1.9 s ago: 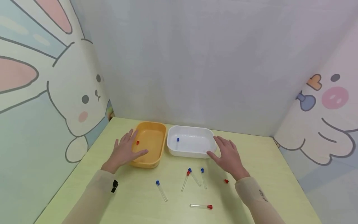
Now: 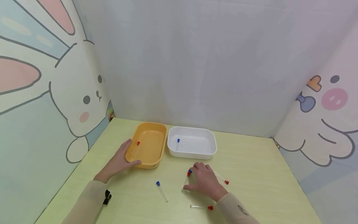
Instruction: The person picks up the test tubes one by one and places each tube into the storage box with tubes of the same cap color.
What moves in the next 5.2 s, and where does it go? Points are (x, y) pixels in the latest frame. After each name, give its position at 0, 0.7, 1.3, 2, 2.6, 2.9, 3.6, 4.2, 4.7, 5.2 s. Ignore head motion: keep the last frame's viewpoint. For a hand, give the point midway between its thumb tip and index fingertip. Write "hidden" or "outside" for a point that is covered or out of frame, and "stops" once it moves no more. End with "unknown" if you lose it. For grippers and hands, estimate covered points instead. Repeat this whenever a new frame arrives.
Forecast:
clear test tube with red cap: (186, 182) (185, 182) (182, 179) (176, 165) (168, 148) (162, 143) (147, 142) (144, 144) (141, 145) (140, 150)
right hand: (187, 183) (185, 188) (181, 181) (175, 167) (167, 152) (161, 146) (146, 144) (142, 146) (139, 147) (138, 151)

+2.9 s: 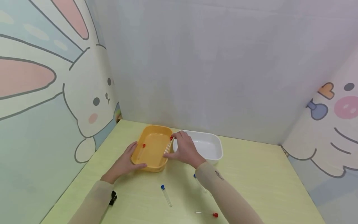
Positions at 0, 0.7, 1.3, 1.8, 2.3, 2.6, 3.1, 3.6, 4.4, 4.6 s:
clear test tube with red cap: (168, 146) (153, 144) (150, 146) (148, 147) (146, 152) stops
right hand: (167, 149) (152, 146) (148, 148) (145, 149) (143, 154) (143, 154) (143, 152) (147, 147) (165, 143) (169, 143)

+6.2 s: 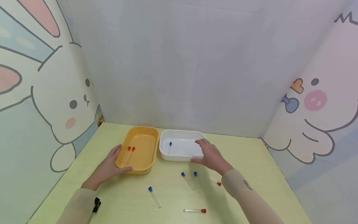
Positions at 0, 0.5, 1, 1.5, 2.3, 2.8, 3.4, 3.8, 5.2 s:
clear test tube with red cap: (213, 180) (213, 180) (213, 180) (210, 176) (212, 177) (214, 175) (214, 177) (213, 172) (185, 150)
right hand: (194, 153) (205, 163) (209, 177) (210, 180) (215, 177) (213, 175) (213, 179) (212, 174) (185, 152)

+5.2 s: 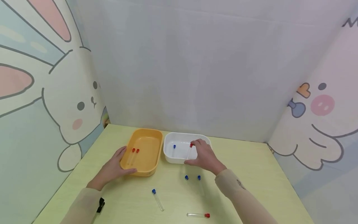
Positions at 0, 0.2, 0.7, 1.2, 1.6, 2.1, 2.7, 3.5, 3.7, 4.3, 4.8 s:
clear test tube with red cap: (189, 153) (182, 151) (165, 153) (153, 153) (148, 154) (144, 155) (140, 156) stops
right hand: (188, 155) (182, 154) (164, 155) (151, 154) (146, 155) (142, 156) (138, 159) (137, 161) (137, 160) (136, 156) (143, 151)

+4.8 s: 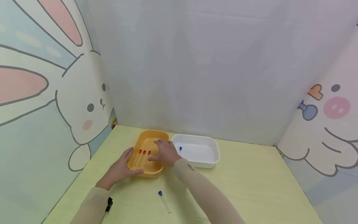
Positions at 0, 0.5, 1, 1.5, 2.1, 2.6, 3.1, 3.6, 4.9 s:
right hand: (150, 152) (160, 149) (178, 151) (191, 158) (201, 177) (205, 198) (205, 219) (206, 223) (204, 221)

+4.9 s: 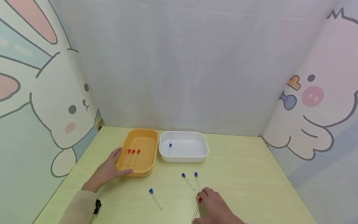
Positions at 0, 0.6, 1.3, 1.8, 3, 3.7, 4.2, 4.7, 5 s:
clear test tube with red cap: (196, 210) (196, 208) (189, 187) (178, 165) (152, 151) (144, 154) (142, 157) stops
right hand: (195, 214) (195, 214) (188, 192) (177, 167) (150, 152) (142, 156) (139, 159) (138, 160) (138, 162)

